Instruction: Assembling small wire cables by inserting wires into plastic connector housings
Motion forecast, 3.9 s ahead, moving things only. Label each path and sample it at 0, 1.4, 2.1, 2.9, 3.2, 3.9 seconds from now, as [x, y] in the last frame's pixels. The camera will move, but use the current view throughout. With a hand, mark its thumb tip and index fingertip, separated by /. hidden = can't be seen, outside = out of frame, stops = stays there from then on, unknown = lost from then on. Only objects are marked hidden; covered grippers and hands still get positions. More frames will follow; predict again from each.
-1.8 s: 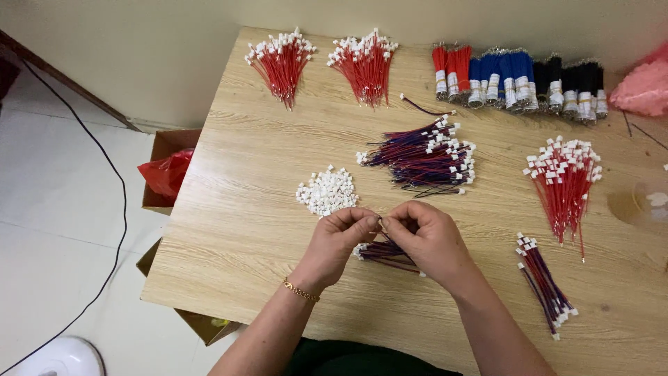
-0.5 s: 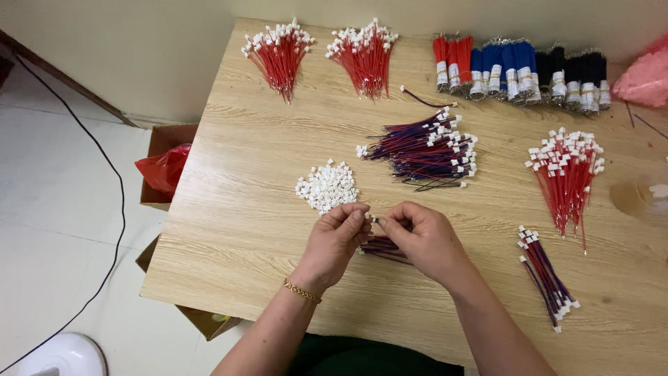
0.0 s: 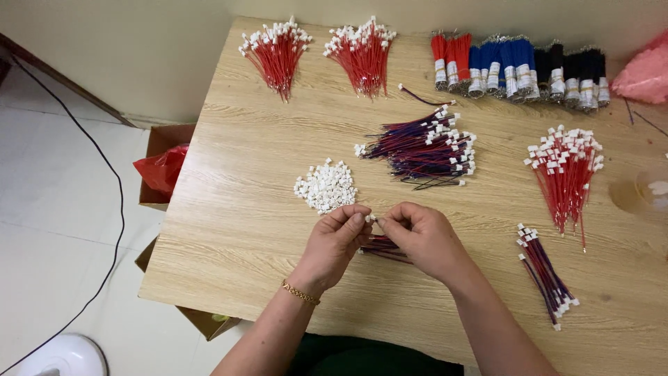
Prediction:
red and blue wire cable: [378, 220] [377, 221] [374, 217] [380, 214] [380, 215] [393, 243]
left hand: [361, 214]/[369, 211] [369, 217]/[373, 216] [364, 214]/[369, 211] [365, 208]/[372, 206] [366, 208]/[371, 206] [368, 227]/[370, 224]
right hand: [386, 227]/[385, 230] [382, 224]/[381, 228] [377, 222]/[376, 223] [385, 217]/[387, 221] [384, 216]/[388, 223] [460, 192]/[468, 183]

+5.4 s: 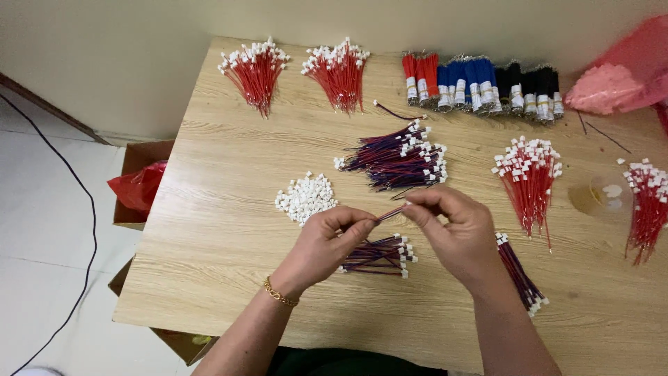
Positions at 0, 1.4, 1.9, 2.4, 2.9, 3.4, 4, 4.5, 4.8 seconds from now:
red and blue wire cable: [390, 214] [364, 224] [354, 228] [379, 213] [381, 214] [375, 225] [364, 232] stops
left hand: [371, 222]/[376, 220] [359, 223]/[360, 223] [346, 228]/[347, 228] [312, 171]/[310, 164] [312, 177]/[309, 173] [352, 225]/[349, 217] stops
right hand: [407, 206]/[407, 196] [373, 230]/[372, 233] [361, 230]/[357, 225] [371, 214]/[368, 216] [373, 218]/[371, 217] [370, 229]/[370, 230] stops

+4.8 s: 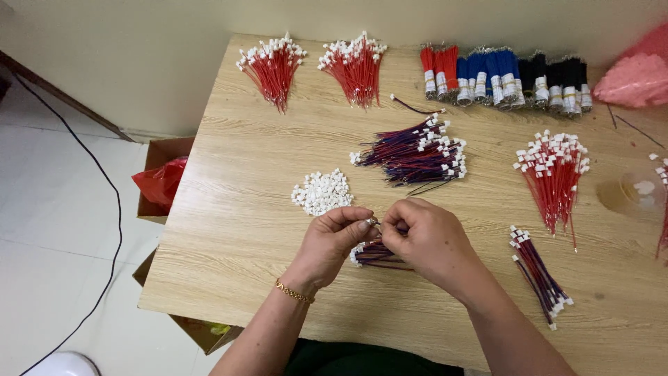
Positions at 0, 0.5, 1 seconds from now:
right hand: [385, 228]/[390, 228] [381, 227]/[385, 230] [379, 228]/[375, 224]

